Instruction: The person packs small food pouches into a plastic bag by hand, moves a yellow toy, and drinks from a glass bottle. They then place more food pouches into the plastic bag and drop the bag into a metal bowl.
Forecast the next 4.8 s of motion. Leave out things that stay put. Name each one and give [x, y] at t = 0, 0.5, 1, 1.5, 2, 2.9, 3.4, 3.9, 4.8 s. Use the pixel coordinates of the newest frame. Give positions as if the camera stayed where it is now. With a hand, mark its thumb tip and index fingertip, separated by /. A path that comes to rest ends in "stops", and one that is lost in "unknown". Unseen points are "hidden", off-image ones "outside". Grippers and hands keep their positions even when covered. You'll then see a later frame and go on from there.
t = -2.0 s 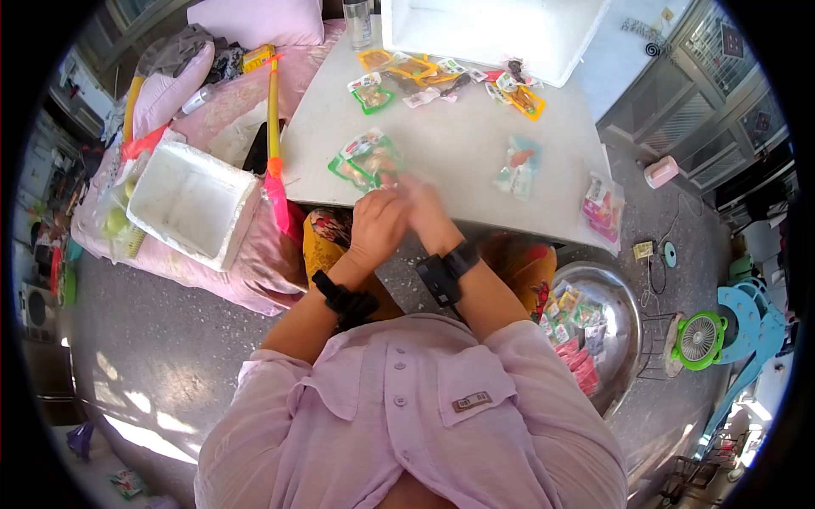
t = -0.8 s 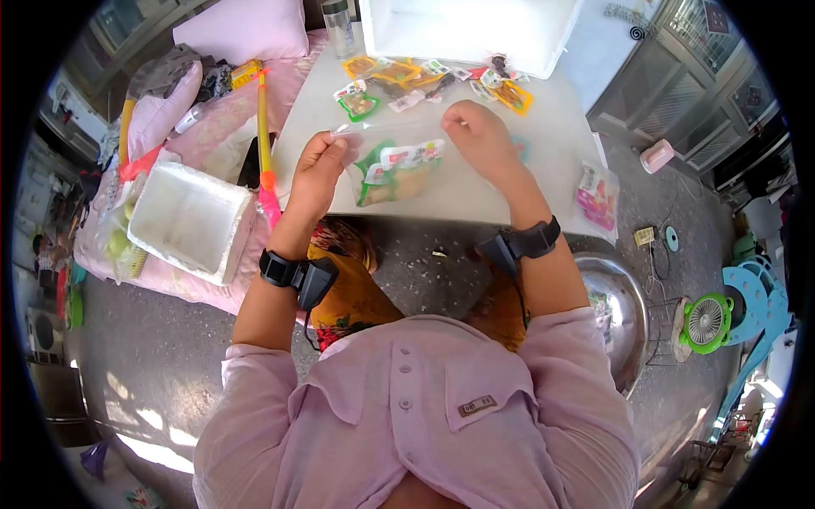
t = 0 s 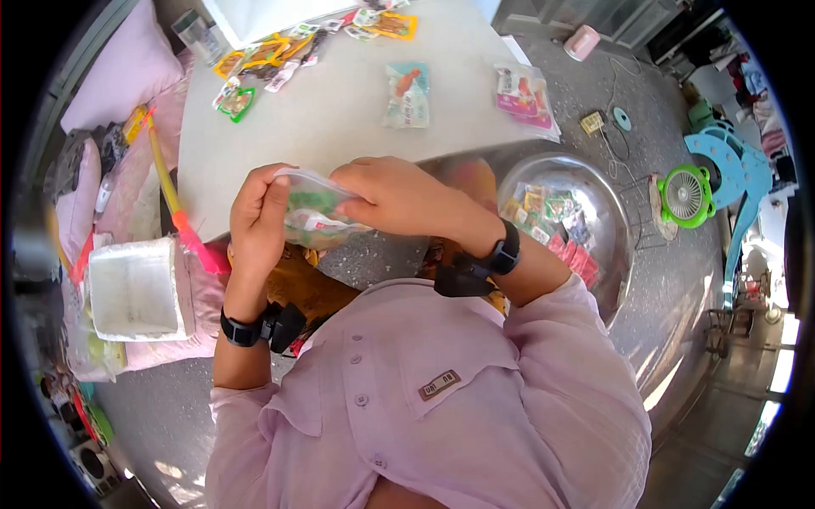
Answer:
clear plastic bag of green pouches: [318, 211] [520, 197] [542, 229] [554, 216] hidden hidden hidden hidden hidden
yellow and orange toy water squirter: [162, 172] [162, 172] [162, 172] [162, 172] [162, 172] [160, 173] [219, 165] [261, 131] [301, 127]
green food pouch: [234, 101] [234, 101] [234, 101] [234, 101] [234, 101] [234, 101] [234, 101] [234, 101] [202, 113]
clear pouch of dark meat with pink label: [267, 78] [267, 78] [267, 78] [267, 78] [267, 78] [267, 78] [267, 78] [283, 90] [319, 117]
orange food pouch: [230, 65] [230, 65] [230, 65] [230, 65] [230, 65] [230, 65] [230, 65] [230, 65] [210, 86]
left hand: [283, 179]/[290, 172] [320, 234]/[324, 232] [318, 249]/[320, 248] [317, 251]/[318, 249] [209, 262]/[206, 256] [174, 203]/[159, 199] [264, 239]/[249, 223] [305, 238]/[285, 213] [255, 249]/[250, 242]
right hand: [345, 213]/[338, 189] [549, 193]/[548, 193] [580, 211]/[581, 214] [523, 216]/[521, 216] [484, 171]/[488, 162] [465, 181]/[465, 172] [291, 208]/[296, 182] [288, 172]/[290, 150] [364, 192]/[360, 170]

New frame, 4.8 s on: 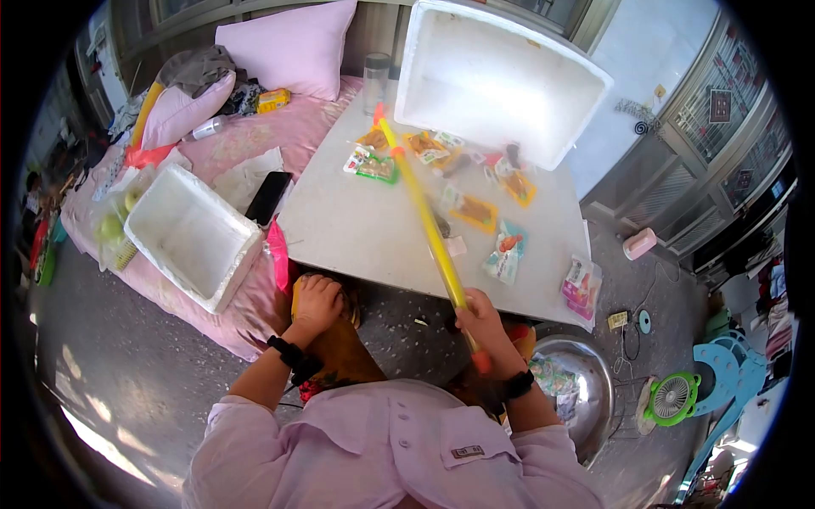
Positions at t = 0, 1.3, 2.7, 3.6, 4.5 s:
yellow and orange toy water squirter: [430, 232] [394, 181] [426, 247] [488, 236] [531, 272]
clear glass bottle: [376, 88] [376, 88] [353, 130] [352, 136] [352, 136]
dark metal bottle lid: [377, 62] [377, 62] [353, 98] stops
green food pouch: [372, 164] [366, 185] stops
orange food pouch: [374, 140] [420, 146] stops
clear pouch of dark meat: [513, 155] [513, 155] [513, 155] [513, 155] [488, 172]
right hand: [457, 311]/[460, 293] [392, 211]/[393, 210] [470, 306]/[458, 301] [511, 311]/[514, 294] [541, 353]/[544, 340]

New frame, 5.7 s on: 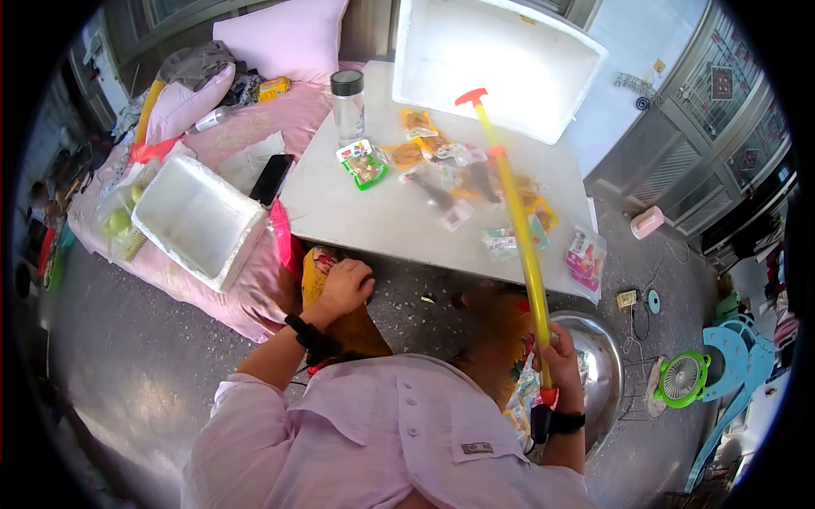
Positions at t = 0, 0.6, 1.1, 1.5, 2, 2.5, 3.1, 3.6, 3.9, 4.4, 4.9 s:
yellow and orange toy water squirter: [523, 242] [350, 238] [282, 173] [267, 166] stops
clear glass bottle: [349, 115] [349, 115] [349, 115] [349, 109] [343, 98] [383, 187] [437, 301] [443, 351] [450, 351] [458, 323] [481, 329]
dark metal bottle lid: [346, 81] [346, 81] [346, 81] [346, 81] [343, 69] [388, 136] [466, 286] [486, 356] [481, 324] [510, 318] [588, 257]
left hand: [371, 282]/[369, 273] [390, 269]/[397, 272] [307, 157]/[286, 152] [361, 113]/[335, 96] [357, 103]/[335, 88] [397, 198]/[366, 153] [448, 326]/[450, 271] [442, 383]/[459, 304] [445, 380]/[467, 296] [459, 359]/[469, 284] [462, 374]/[487, 290]
right hand: [540, 348]/[545, 324] [412, 302]/[408, 282] [451, 282]/[450, 269] [442, 285]/[444, 271] [442, 289]/[444, 274] [447, 236]/[482, 191] [435, 306]/[475, 255] [464, 374]/[475, 296] [519, 336]/[532, 258] [462, 351]/[511, 266] [630, 273]/[587, 223]

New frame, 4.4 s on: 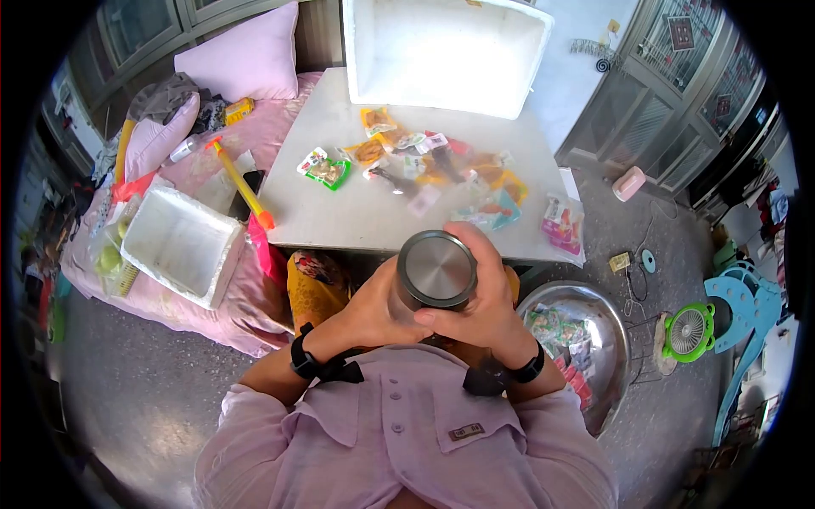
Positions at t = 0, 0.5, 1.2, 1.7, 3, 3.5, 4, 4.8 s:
clear glass bottle: [420, 295] [438, 293] [495, 342] [493, 356] [488, 335] [501, 347] [513, 343] [529, 379]
dark metal bottle lid: [438, 267] [534, 205] hidden hidden hidden hidden hidden hidden
left hand: [427, 331]/[426, 256] [428, 344]/[438, 256] [470, 344]/[497, 258] [487, 361]/[501, 290] [434, 432]/[527, 421] [504, 379]/[526, 362] [480, 419]/[540, 419] unknown
right hand: [420, 319]/[453, 227] [588, 215]/[536, 176] [493, 278]/[465, 280] [492, 281]/[463, 282] stops

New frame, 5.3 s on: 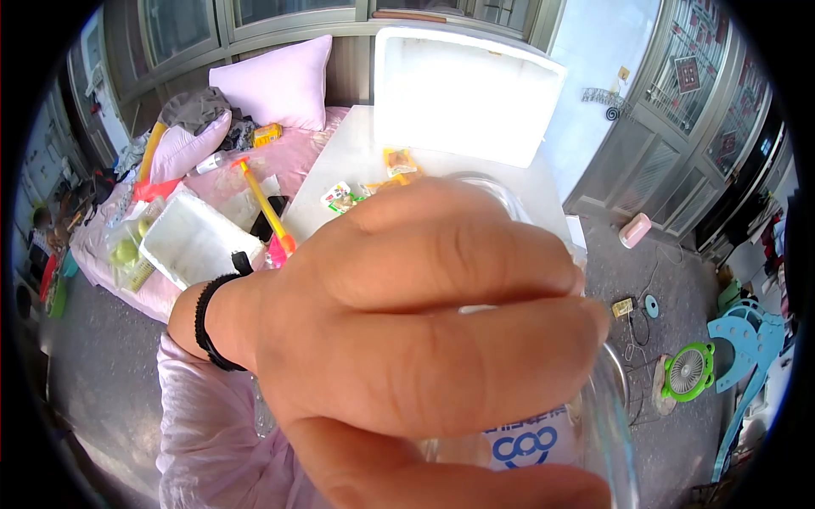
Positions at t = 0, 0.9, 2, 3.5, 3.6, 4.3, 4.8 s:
clear glass bottle: [535, 388] [566, 490] hidden [634, 492] [620, 466] [476, 201] [538, 429]
left hand: [494, 484]/outside outside unknown

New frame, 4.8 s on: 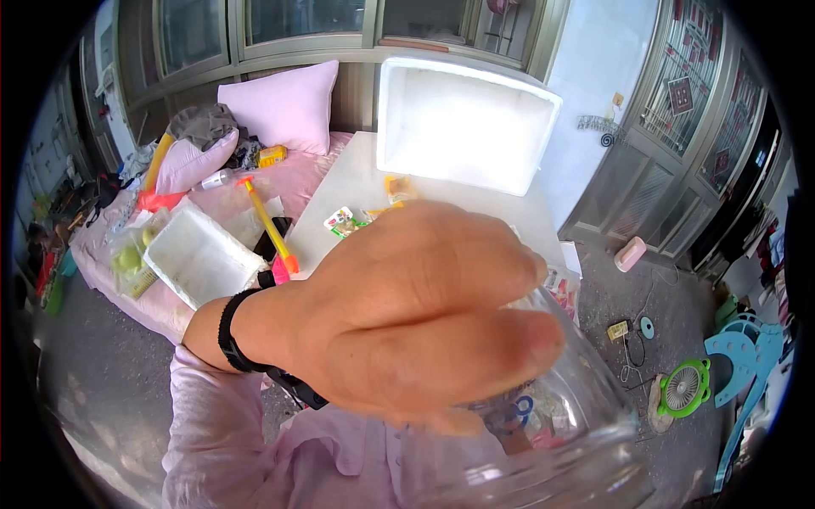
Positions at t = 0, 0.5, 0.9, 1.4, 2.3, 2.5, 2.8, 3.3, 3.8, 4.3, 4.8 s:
clear glass bottle: [522, 401] [553, 402] [574, 398] [489, 401] [438, 327] [435, 321] [426, 312] [415, 313] [407, 313] [398, 290] [323, 190]
dark metal bottle lid: hidden hidden hidden hidden [469, 294] [462, 295] [447, 293] [435, 293] [427, 296] [412, 270] [319, 159]
left hand: [491, 399]/[558, 324] [516, 457]/outside unknown
right hand: [487, 345]/[461, 344] [486, 345]/[462, 344] [487, 347]/[462, 345] [497, 349]/[472, 341] [469, 335]/[480, 270] [458, 333]/[469, 272] [446, 330]/[465, 273] [438, 330]/[445, 273] [428, 323]/[430, 268] [408, 294]/[422, 244] [449, 308]/[459, 287]

